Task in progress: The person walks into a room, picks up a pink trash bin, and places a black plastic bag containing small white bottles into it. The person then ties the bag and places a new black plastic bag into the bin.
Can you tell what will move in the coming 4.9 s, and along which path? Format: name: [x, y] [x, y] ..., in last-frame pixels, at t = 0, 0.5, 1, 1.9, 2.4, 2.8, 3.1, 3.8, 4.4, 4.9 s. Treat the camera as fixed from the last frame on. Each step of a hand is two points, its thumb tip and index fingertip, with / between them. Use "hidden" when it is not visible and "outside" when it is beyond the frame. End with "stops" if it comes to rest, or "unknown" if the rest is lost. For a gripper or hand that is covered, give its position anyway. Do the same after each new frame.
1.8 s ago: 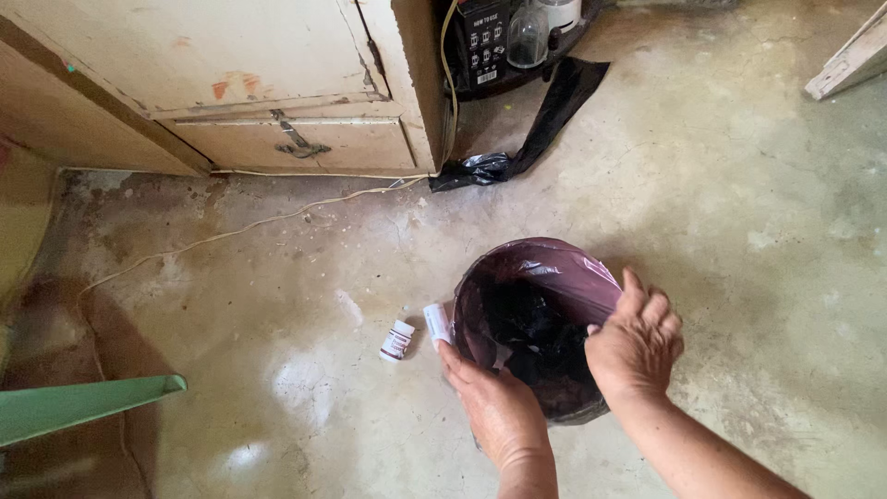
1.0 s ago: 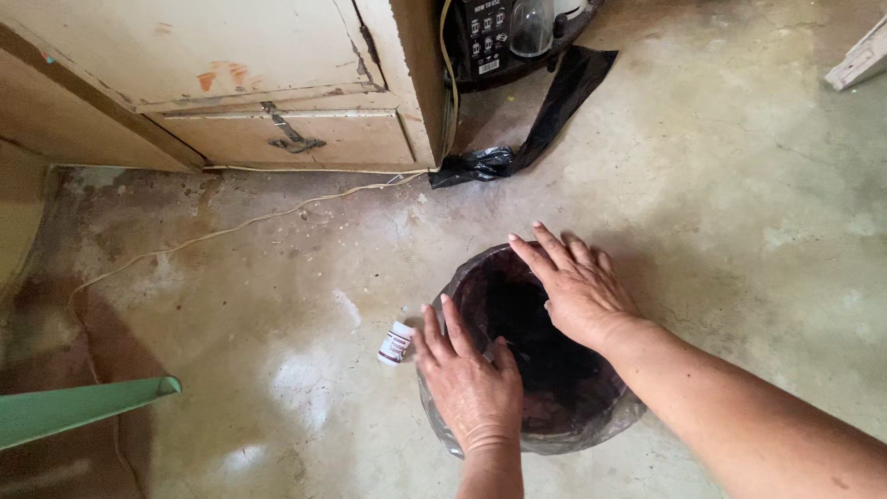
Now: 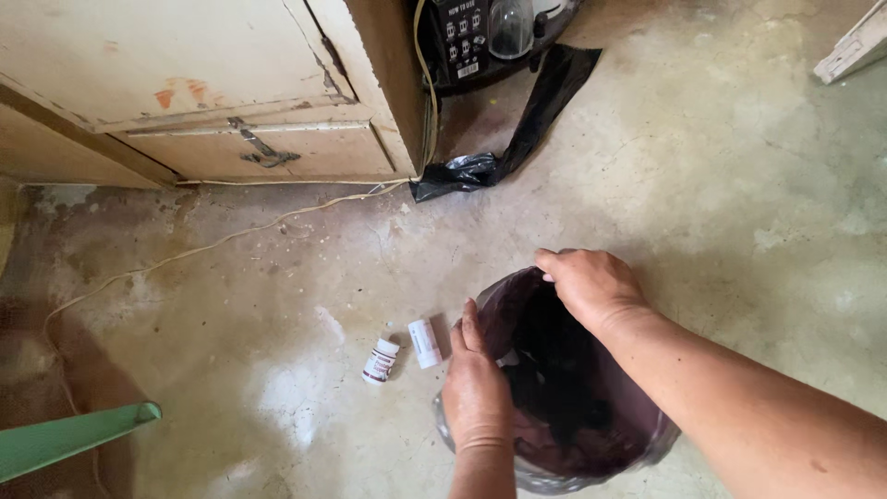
pink trash bin: [568, 374] [519, 338] [525, 327] [521, 311] [529, 301] [526, 286] [527, 283] [520, 290] [527, 291] [529, 291]
black plastic trash bag: [560, 378] [512, 343] [524, 333] [520, 315] [526, 306] [522, 298] [520, 297] [513, 301] [517, 302] [520, 304]
white bottle with pale pink label: [424, 342] [424, 342] [424, 342] [424, 342] [424, 342] [424, 342] [424, 342] [424, 342] [387, 368] [342, 350]
left hand: [477, 357]/[462, 300] [465, 355]/[412, 327] [451, 333]/[421, 314] [433, 305]/[428, 290] [440, 300]/[436, 281] [436, 272]/[439, 250] [413, 280]/[428, 262] [460, 377]/[434, 350] [421, 385]/[400, 378] [364, 348]/[349, 358]
right hand: [549, 270]/[552, 274] [579, 263]/[581, 277] [577, 280]/[536, 218] [597, 268]/[547, 207] [603, 259]/[552, 196] [601, 243]/[553, 180] [605, 243]/[554, 179] [605, 243]/[550, 182] [605, 250]/[556, 183] [603, 251]/[557, 186]

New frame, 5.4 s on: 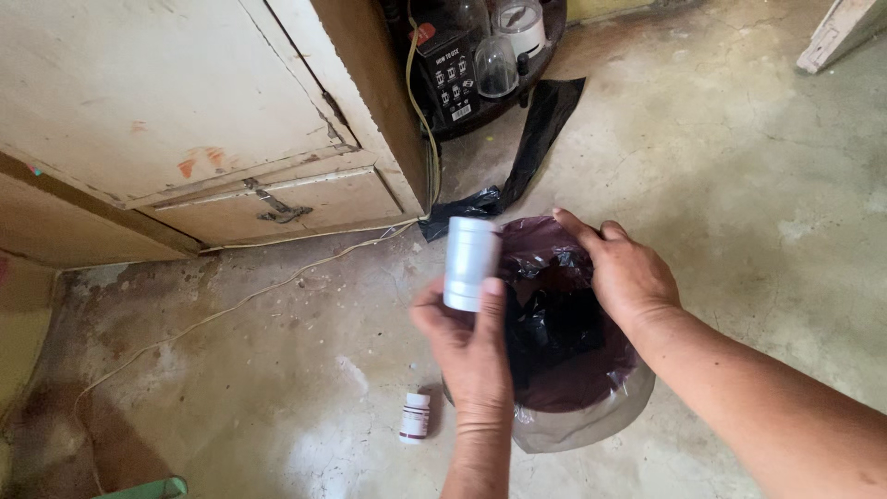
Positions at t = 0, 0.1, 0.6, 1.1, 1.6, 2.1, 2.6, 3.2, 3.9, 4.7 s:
pink trash bin: [546, 316] [552, 316] [548, 314] [552, 310] [554, 298] [555, 298] [565, 296] [560, 289] stops
black plastic trash bag: [547, 330] [551, 332] [543, 334] [551, 326] [549, 314] [550, 315] [556, 313] [551, 297] stops
white bottle with pale pink label: [470, 263] [504, 276] [539, 301] [577, 255] [570, 294] [589, 317] stops
white bottle with dark striped label: [414, 417] [414, 417] [414, 417] [414, 417] [414, 417] [414, 417] [414, 417] [414, 417] [414, 417] [424, 401]
left hand: [490, 282]/[450, 279] [524, 293]/[477, 290] [556, 318]/[519, 287] [482, 350]/[452, 293] [468, 326]/[448, 277] [484, 313]/[449, 287] [494, 318]/[462, 291] [450, 355]/[426, 334] [473, 424]/[461, 394] [469, 418]/[468, 392]
right hand: [620, 263]/[560, 210] [615, 267]/[562, 210] [566, 316]/[534, 266] [572, 272]/[592, 204] [549, 310]/[559, 263] [544, 311]/[549, 254] [540, 303]/[544, 251] [477, 304]/[464, 271] [427, 322]/[412, 302] [403, 359]/[388, 335]

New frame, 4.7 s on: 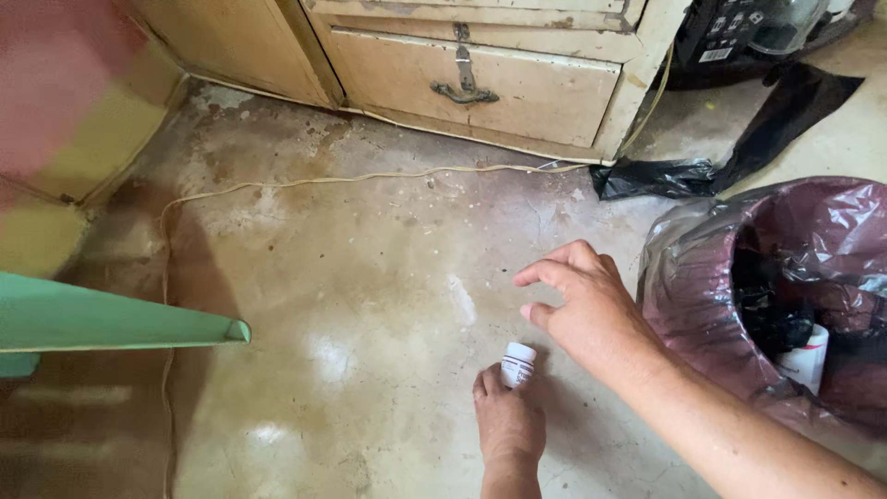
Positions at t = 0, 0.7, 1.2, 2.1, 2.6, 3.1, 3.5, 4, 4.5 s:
black plastic trash bag: [786, 308] [786, 308] [786, 308] [786, 308] [786, 308] [786, 308] [786, 308] [836, 344] [740, 355]
white bottle with dark striped label: [517, 367] [519, 322] outside hidden outside outside outside outside outside
left hand: [530, 404]/[536, 376] [525, 352]/[535, 351] [693, 373]/[687, 380] [882, 411]/[845, 330] [718, 425]/[688, 367] [668, 421]/[653, 372] [712, 367]/[697, 320] [725, 371]/[694, 314] [653, 407]/[646, 356]
right hand: [529, 315]/[519, 281] [588, 313]/[583, 276] [756, 287]/[762, 233] outside outside [835, 358]/[815, 324] [769, 345]/[772, 323] [788, 306]/[809, 277] [800, 370]/[808, 353]

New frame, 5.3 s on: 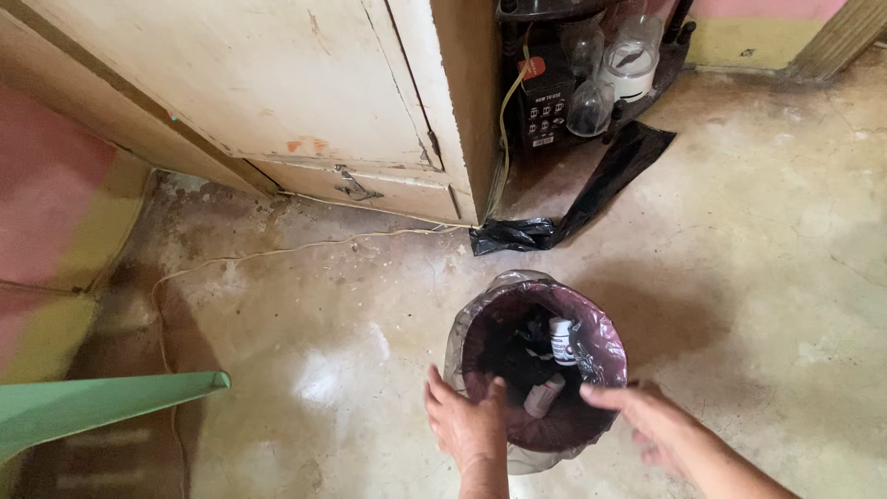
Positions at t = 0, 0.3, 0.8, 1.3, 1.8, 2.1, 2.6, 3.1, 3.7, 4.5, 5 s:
black plastic trash bag: [536, 370] [535, 361] [538, 359] [533, 352] [527, 366] [532, 358] [548, 358] [549, 372] [565, 373] hidden hidden
white bottle with dark striped label: [564, 341] [564, 341] [564, 341] [564, 341] [564, 341] [564, 341] [570, 338] [572, 334] [598, 354] hidden hidden
left hand: [500, 388]/[428, 370] [486, 406]/[469, 398] [463, 372]/[447, 383] [483, 364]/[443, 384] [458, 370]/[463, 380] [453, 364]/[452, 353] [459, 350]/[464, 341] [447, 365]/[455, 361] [413, 331]/[426, 311] unknown
right hand: [592, 395]/[623, 397] [597, 347]/[614, 337] [609, 336]/[631, 327] [610, 321]/[624, 318] [594, 324]/[603, 326] [601, 321]/[604, 313] [592, 321]/[594, 330] [604, 325]/[606, 318] [632, 311]/[615, 298] unknown

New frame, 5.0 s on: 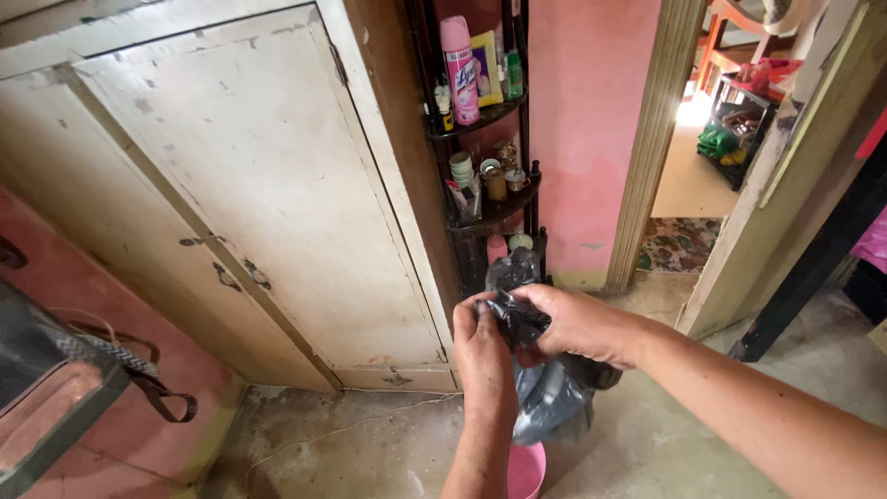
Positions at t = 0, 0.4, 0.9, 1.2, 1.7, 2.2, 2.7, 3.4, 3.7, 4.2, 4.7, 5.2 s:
black plastic trash bag: [550, 370] [574, 362] [549, 426] [540, 421] [557, 434] [542, 444] [553, 426] [512, 411] [541, 428] [563, 458] [570, 433] [601, 485]
left hand: [482, 305]/[495, 297] [475, 307]/[466, 284] [563, 377]/[538, 353] [522, 386]/[514, 352] [509, 373]/[519, 361] [527, 328]/[539, 340] [555, 382]/[546, 360] [525, 354]/[528, 337] [565, 387]/[557, 352] [583, 396]/[576, 404] [571, 403]/[559, 388] [601, 462]/[594, 449]
right hand: [522, 363]/[502, 312] [522, 322]/[525, 311] [483, 383]/[489, 367] [477, 367]/[477, 343] [568, 447]/[541, 368] [539, 431]/[539, 391] [547, 385]/[544, 385] [523, 426]/[523, 335] [529, 415]/[520, 365] [557, 330]/[554, 320] [622, 323]/[629, 325] [575, 340]/[576, 308]

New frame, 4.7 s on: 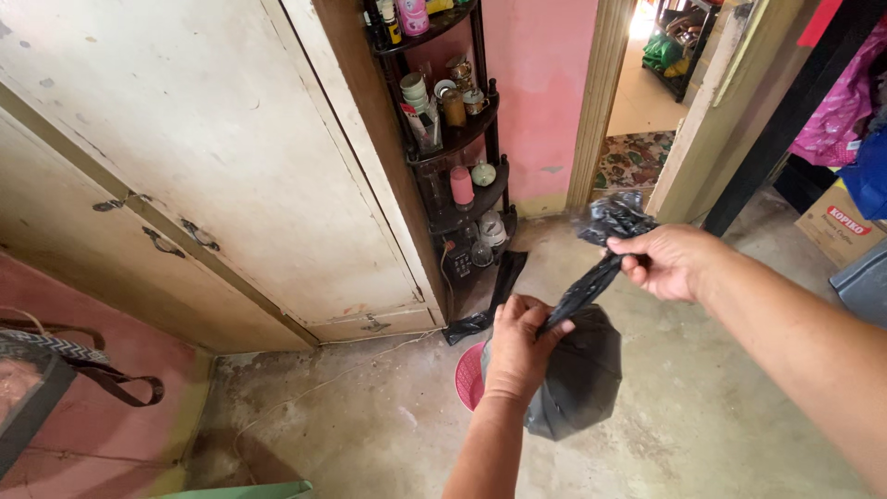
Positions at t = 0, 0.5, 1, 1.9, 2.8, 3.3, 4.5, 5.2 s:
black plastic trash bag: [570, 358] [606, 399] [569, 364] [554, 289] [552, 291] [570, 319] [554, 290] [553, 310]
left hand: [571, 328]/[556, 315] [606, 378]/[598, 368] [570, 318]/[558, 313] [531, 266]/[535, 268] [511, 285]/[515, 279] [517, 288]/[523, 277] [511, 291]/[516, 281] [521, 306]/[529, 294]
right hand: [609, 244]/[616, 246] [564, 268]/[562, 236] [528, 277]/[517, 251] [539, 330]/[533, 290] [583, 265]/[587, 268] [557, 269]/[548, 234] [538, 303]/[531, 293] [564, 288]/[557, 261]

